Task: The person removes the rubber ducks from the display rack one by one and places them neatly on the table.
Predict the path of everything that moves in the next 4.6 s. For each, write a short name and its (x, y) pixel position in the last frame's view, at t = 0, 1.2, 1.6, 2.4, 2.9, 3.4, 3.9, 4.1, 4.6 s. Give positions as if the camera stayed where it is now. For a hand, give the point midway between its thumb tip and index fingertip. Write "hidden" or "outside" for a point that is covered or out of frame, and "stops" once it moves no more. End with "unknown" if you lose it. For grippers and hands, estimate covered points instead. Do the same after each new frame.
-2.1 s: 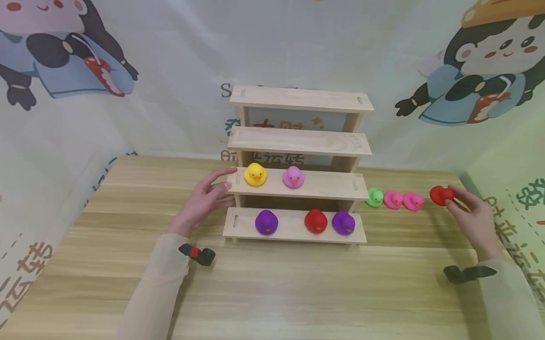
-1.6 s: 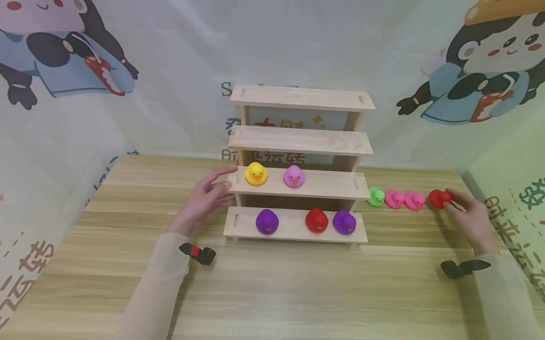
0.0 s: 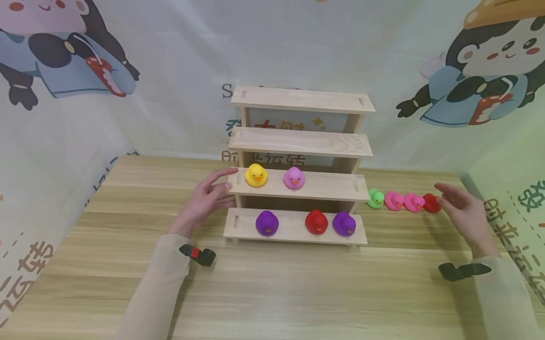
right hand: (417, 189) (386, 187) (370, 185) (333, 179) (313, 178) (295, 177) (287, 173) (286, 175) (290, 176)

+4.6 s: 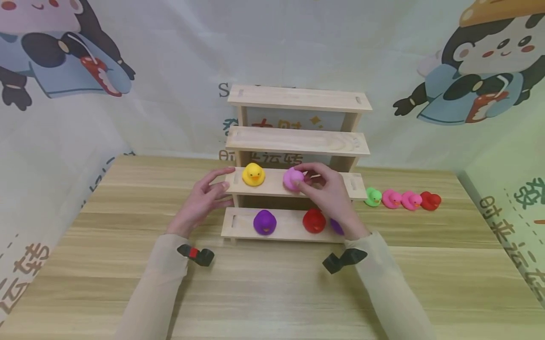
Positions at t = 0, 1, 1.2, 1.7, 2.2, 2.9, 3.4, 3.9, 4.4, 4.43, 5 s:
light pink rubber duck: (294, 179) (315, 184) (320, 185) (339, 187) (361, 188) (386, 195) (391, 203) (387, 211) (382, 216) stops
right hand: (288, 175) (308, 180) (315, 181) (332, 182) (353, 183) (377, 191) (380, 199) (375, 205) (370, 210) stops

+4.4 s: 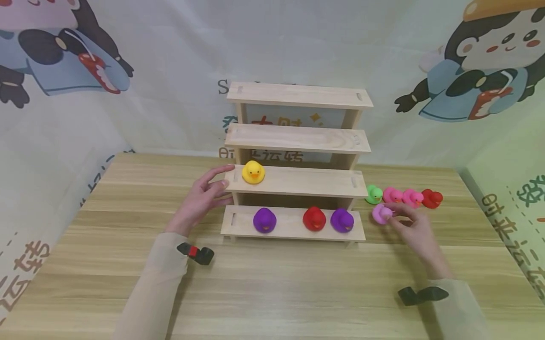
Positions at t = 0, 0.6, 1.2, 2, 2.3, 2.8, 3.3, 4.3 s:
right hand: (371, 208) (367, 208) (373, 200) (371, 191) (361, 189) (335, 186) (312, 184) (274, 177)

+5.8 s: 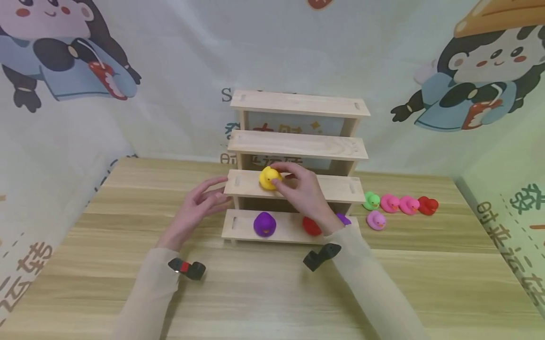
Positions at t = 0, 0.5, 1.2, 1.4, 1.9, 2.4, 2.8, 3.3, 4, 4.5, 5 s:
yellow rubber duck: (270, 178) (290, 180) (327, 182) (337, 184) (359, 193) (383, 200) (393, 204) (398, 207) (398, 218) stops
left hand: (222, 185) (220, 199) (224, 214) (226, 217) (229, 219) stops
right hand: (265, 174) (285, 176) (320, 178) (329, 180) (353, 189) (375, 196) (385, 200) (388, 204) (389, 213) stops

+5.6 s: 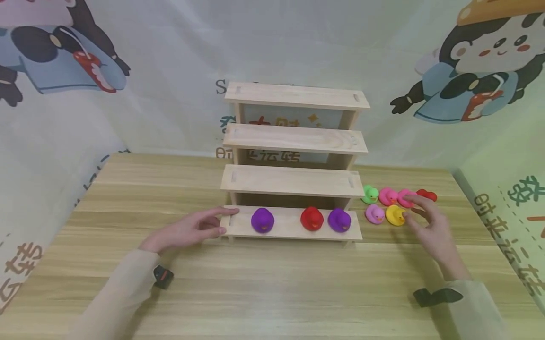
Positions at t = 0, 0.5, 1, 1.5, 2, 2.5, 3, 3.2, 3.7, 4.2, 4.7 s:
purple rubber duck: (339, 220) (339, 220) (339, 220) (339, 220) (339, 220) (340, 220) (343, 220) (347, 220) (361, 221) (380, 220) (396, 223)
right hand: (387, 204) (375, 207) (355, 213) (348, 214) (342, 214) (334, 217) (336, 217) (340, 218) (354, 218) (373, 217) (386, 220)

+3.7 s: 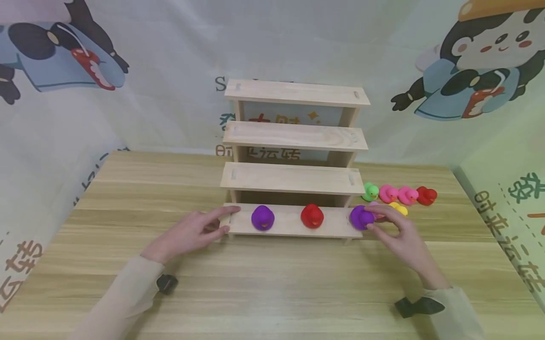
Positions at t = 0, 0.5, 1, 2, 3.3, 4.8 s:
purple rubber duck: (361, 218) (381, 218) (396, 221) (420, 223) (419, 216) (415, 217)
right hand: (354, 215) (373, 215) (387, 218) (408, 219) (409, 211) (373, 204)

